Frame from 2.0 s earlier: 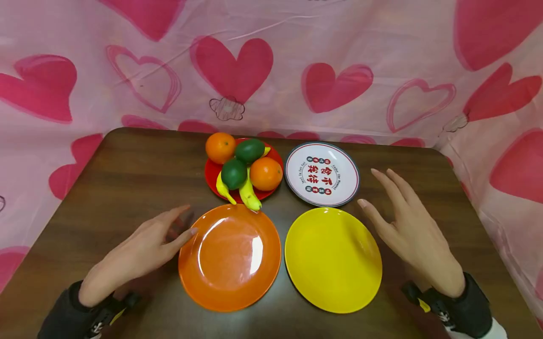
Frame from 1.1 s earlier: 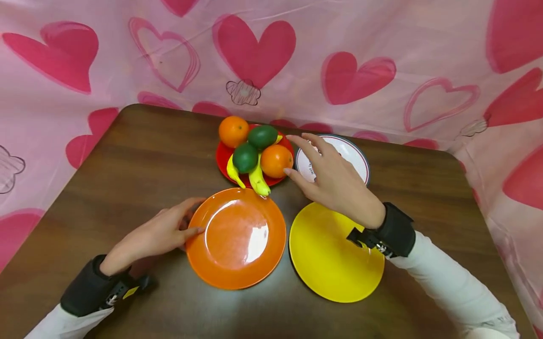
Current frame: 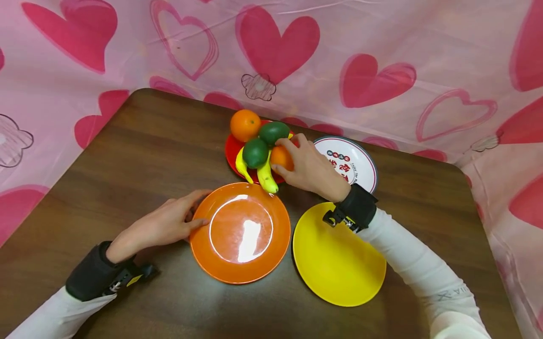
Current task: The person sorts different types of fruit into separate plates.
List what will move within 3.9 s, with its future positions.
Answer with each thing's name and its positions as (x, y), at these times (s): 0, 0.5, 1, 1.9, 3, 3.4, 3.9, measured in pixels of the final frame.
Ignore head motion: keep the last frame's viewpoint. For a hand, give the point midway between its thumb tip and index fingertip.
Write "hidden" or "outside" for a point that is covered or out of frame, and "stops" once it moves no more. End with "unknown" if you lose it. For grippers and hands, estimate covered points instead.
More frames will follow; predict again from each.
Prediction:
orange: (283, 158) (284, 157) (292, 157) (265, 190) (236, 228) stops
right hand: (270, 155) (269, 159) (278, 159) (247, 196) (217, 236) (212, 229) (231, 138)

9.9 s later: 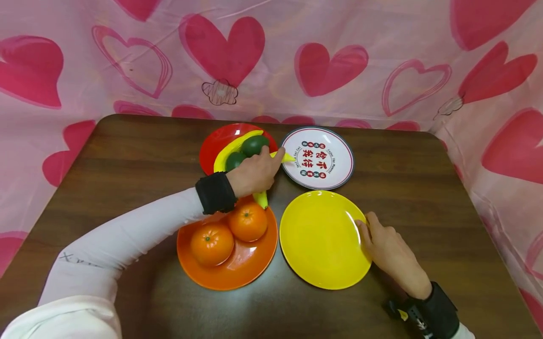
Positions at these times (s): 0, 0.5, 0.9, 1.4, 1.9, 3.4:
short pale yellow banana: (266, 168) (291, 163) (328, 207) (321, 208) (317, 205) (314, 207)
left hand: (276, 165) (305, 159) (346, 205) (332, 212) (322, 209) (235, 136)

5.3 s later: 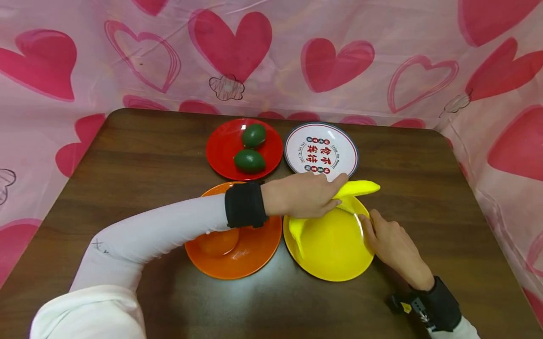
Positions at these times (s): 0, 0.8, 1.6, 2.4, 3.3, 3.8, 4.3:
long yellow banana: (322, 198) (325, 218) (328, 224) stops
green lime: (249, 161) (249, 161) (249, 161) hidden (252, 163) (253, 162) (264, 149)
left hand: (339, 197) (338, 220) (338, 222) (277, 158) (257, 164) (259, 165) (272, 152)
right hand: (362, 224) (364, 226) (365, 232) (378, 196) (348, 149) stops

